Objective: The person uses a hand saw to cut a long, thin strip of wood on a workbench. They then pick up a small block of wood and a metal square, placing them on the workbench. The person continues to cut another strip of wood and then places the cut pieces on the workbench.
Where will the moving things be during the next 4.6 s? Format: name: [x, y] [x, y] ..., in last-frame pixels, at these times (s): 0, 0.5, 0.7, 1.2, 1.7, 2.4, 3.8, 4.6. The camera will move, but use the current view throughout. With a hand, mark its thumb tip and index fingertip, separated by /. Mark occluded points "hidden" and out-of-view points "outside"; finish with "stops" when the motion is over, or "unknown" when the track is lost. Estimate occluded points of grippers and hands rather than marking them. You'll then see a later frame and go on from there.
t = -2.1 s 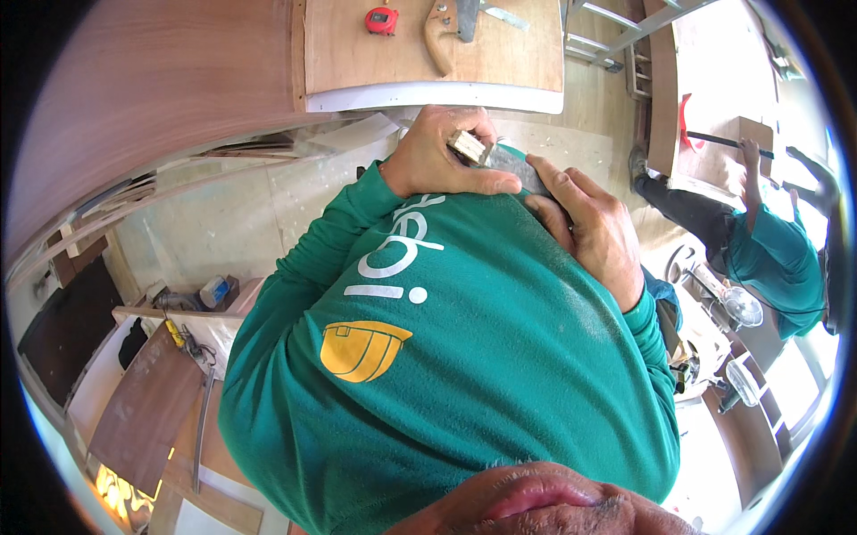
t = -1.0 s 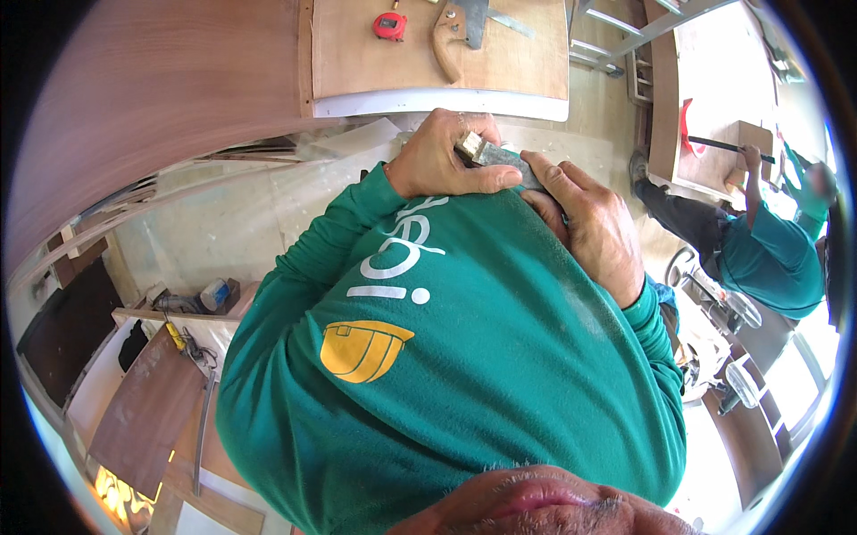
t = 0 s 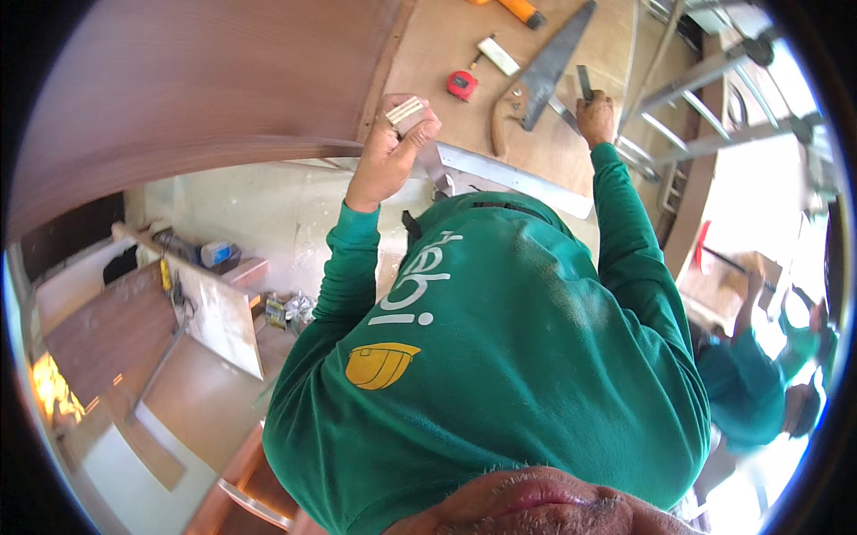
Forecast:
long thin plywood strip: [423, 142] [414, 167] [399, 215] [312, 317] [371, 306] [463, 127] [409, 60] [381, 49]
left hand: [433, 125]/[425, 109] [403, 149]/[380, 134] [346, 227]/[300, 179] [194, 502]/[156, 448] outside [346, 294]/[351, 278] [399, 146]/[403, 141] [361, 97]/[360, 91]
right hand: [581, 99]/[592, 96] [568, 90]/[585, 82] [559, 106]/[569, 87] [480, 199]/[479, 188] [469, 206]/[457, 207] [484, 95]/[481, 97] [514, 134]/[503, 131] [517, 134]/[503, 134]

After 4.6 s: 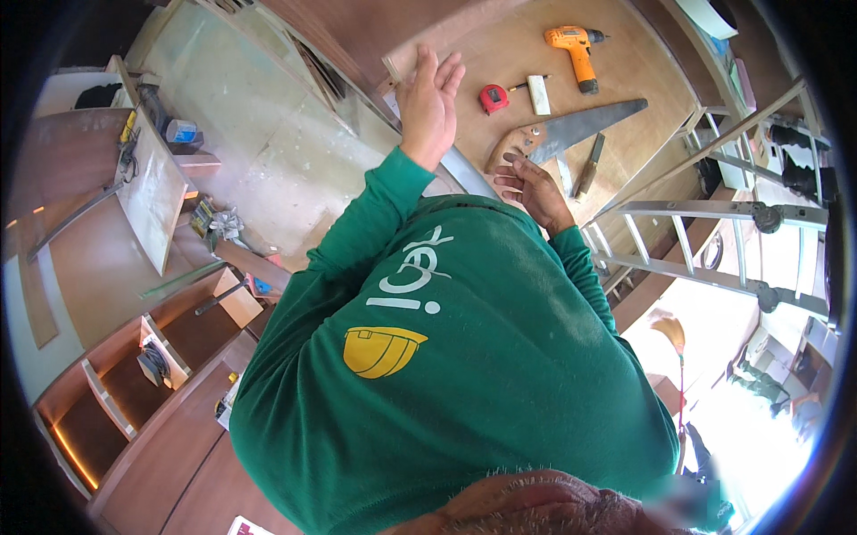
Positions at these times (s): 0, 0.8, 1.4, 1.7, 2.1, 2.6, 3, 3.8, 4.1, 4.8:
long thin plywood strip: [458, 25] [479, 28] [490, 34] [490, 36] [484, 45] [465, 63] [485, 47] [483, 49] [478, 55] [460, 67]
left hand: [414, 51]/[413, 48] [400, 55]/[419, 48] [399, 93]/[423, 84] [397, 100]/[417, 90] [425, 97]/[431, 95] [408, 115]/[417, 118] [395, 116]/[405, 119] stops
right hand: [518, 163]/[504, 157] [515, 159]/[502, 153] [524, 172]/[509, 167] [529, 175]/[513, 169] [530, 179]/[515, 174] [531, 179]/[515, 174] [539, 171]/[526, 168] [538, 176]/[525, 171] [544, 175]/[530, 170] [558, 104]/[556, 92]

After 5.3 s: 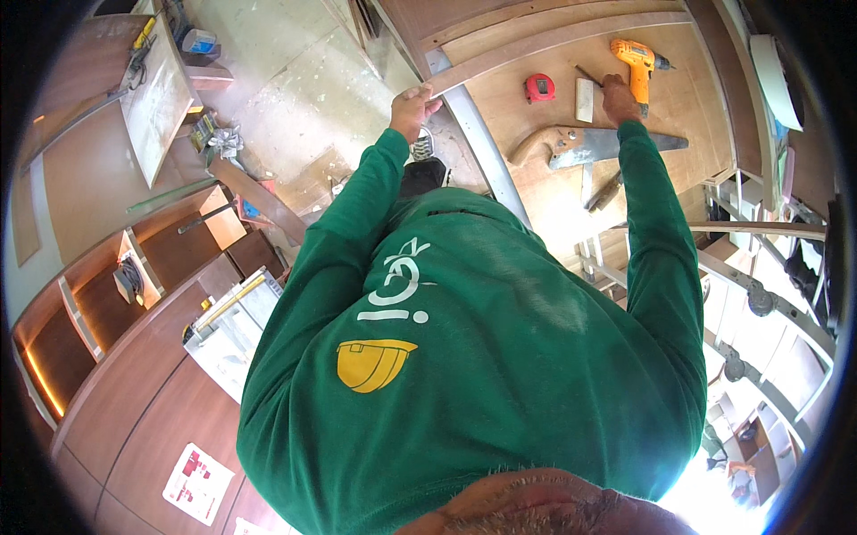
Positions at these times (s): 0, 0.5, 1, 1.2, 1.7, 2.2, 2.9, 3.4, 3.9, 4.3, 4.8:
long thin plywood strip: [538, 41] [554, 37] [550, 39] [549, 40] [549, 40] [548, 39] [565, 87] [621, 242] [562, 313] [567, 366] [422, 182]
black pencil: [591, 76] [500, 68] [460, 64] [458, 65] [456, 66] [456, 65] [568, 132] [598, 329] [599, 517] [643, 485] [614, 242]
left hand: [428, 85]/[431, 89] [428, 86]/[431, 89] [429, 88]/[432, 92] [430, 88]/[433, 92] [429, 88]/[431, 93] [429, 89]/[430, 92] [474, 150]/[472, 149] [592, 234]/[657, 248] [574, 428]/[601, 427] [577, 425]/[620, 400] [436, 217]/[430, 149]
right hand: [603, 86]/[606, 82] [475, 78]/[477, 74] [442, 78]/[444, 75] [442, 78]/[444, 75] [441, 79]/[443, 75] [441, 80]/[443, 75] [535, 109]/[533, 114] [569, 313]/[593, 295] [593, 496]/[602, 495] [629, 454]/[650, 452] [615, 229]/[603, 224]

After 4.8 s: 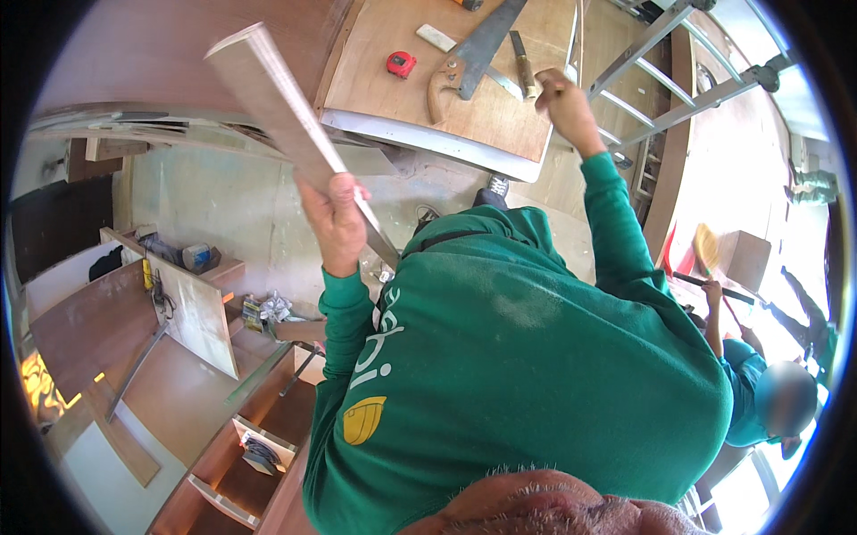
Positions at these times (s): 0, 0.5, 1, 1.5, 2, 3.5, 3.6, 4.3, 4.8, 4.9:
long thin plywood strip: [328, 167] [329, 167] [318, 165] [388, 41] outside hidden hidden hidden hidden hidden
hand saw with wooden handle: [478, 51] [483, 46] outside outside stops
black pencil: [549, 86] [433, 112] [494, 47] [466, 73] [491, 110] hidden hidden hidden hidden hidden
metal try square: [503, 82] [503, 82] [503, 82] [465, 83] [488, 108] hidden hidden hidden hidden hidden
left hand: [344, 174]/[324, 149] [350, 178]/[314, 140] [342, 167]/[302, 151] [409, 77]/[350, 33] unknown
right hand: [542, 79]/[537, 88] [427, 120]/[447, 111] [484, 51]/[506, 45] [450, 80]/[468, 71] [485, 114]/[503, 102] unknown

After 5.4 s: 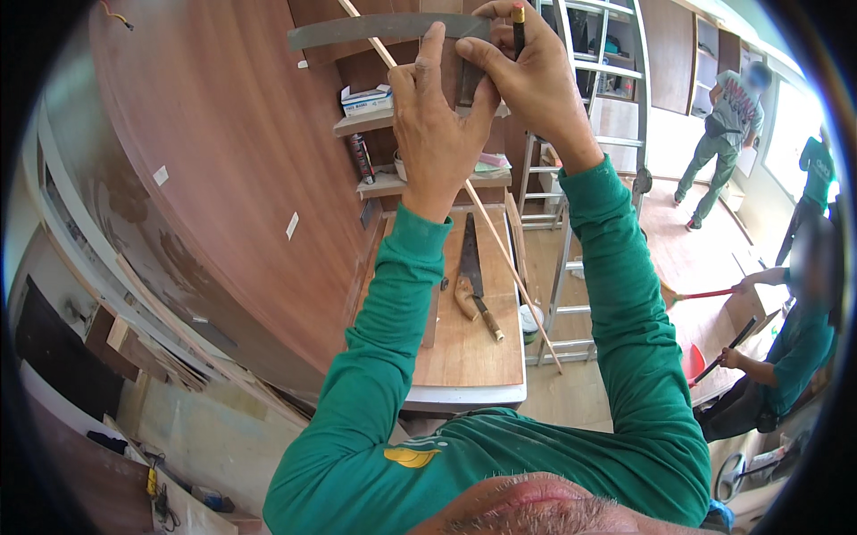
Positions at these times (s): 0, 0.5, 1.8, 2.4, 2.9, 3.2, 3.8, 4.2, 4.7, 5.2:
long thin plywood strip: [439, 187] [442, 192] [441, 298] [429, 285] [418, 272] [412, 265] [280, 437] [275, 502] [286, 519] outside
hand saw with wooden handle: [469, 267] [469, 267] [469, 267] [469, 267] [469, 267] [469, 267] [469, 267] [469, 267] [470, 263] [489, 231]
black pencil: [518, 33] [526, 33] [586, 28] [566, 21] [563, 61] [652, 126] [495, 362] [440, 327] [456, 344] [456, 344]
metal try square: [408, 25] [414, 24] [414, 23] [409, 30] [485, 78] [600, 63] [467, 351] [420, 326] stops
left hand: [491, 87]/[434, 30] [498, 87]/[440, 27] [509, 84]/[447, 24] [526, 80]/[463, 11] [518, 83]/[446, 13] [469, 105]/[361, 53] [133, 507]/[115, 416] outside/[150, 482] outside/[165, 529] outside
right hand: [467, 41]/[482, 21] [473, 40]/[485, 19] outside [482, 2]/[486, 9] [499, 21]/[495, 25] [611, 81]/[606, 64] [487, 363]/[488, 359] [436, 336]/[438, 328] [470, 309]/[466, 289] [493, 235]/[486, 226]

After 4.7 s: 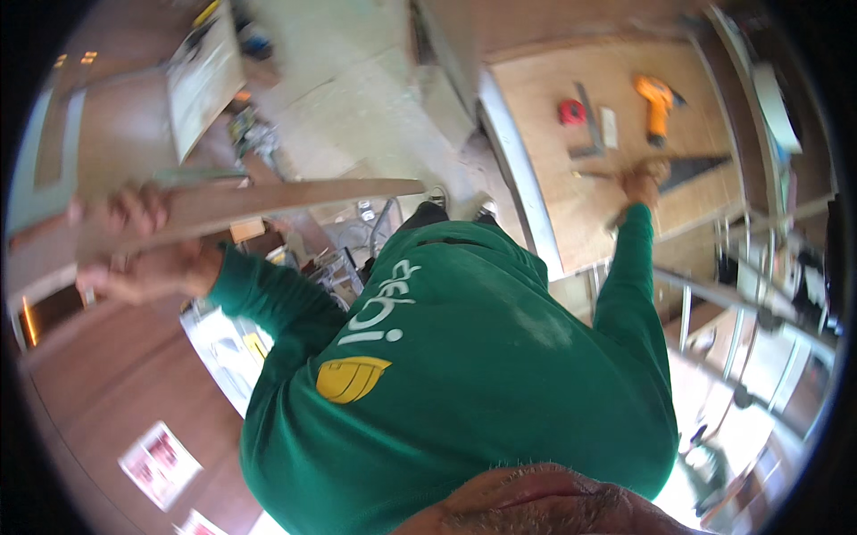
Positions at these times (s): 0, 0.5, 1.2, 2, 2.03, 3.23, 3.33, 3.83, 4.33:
long thin plywood strip: [234, 203] [180, 183] [160, 124] [194, 45] [198, 45] [213, 109] [217, 107] stops
hand saw with wooden handle: [680, 170] [724, 213] [267, 114] [240, 2] [242, 1] [200, 41] [204, 41] [221, 52] [210, 43]
left hand: [78, 296]/[84, 196] [99, 224]/[114, 166] [147, 124]/[157, 105] [220, 11]/outside [224, 15]/[233, 0] [263, 60]/[266, 59] stops
right hand: [627, 172]/[647, 162] [722, 218]/[729, 204] [238, 116]/[256, 75] outside outside [226, 57]/[235, 47] [228, 58]/[237, 48] [224, 70]/[234, 58] [227, 65]/[237, 54]

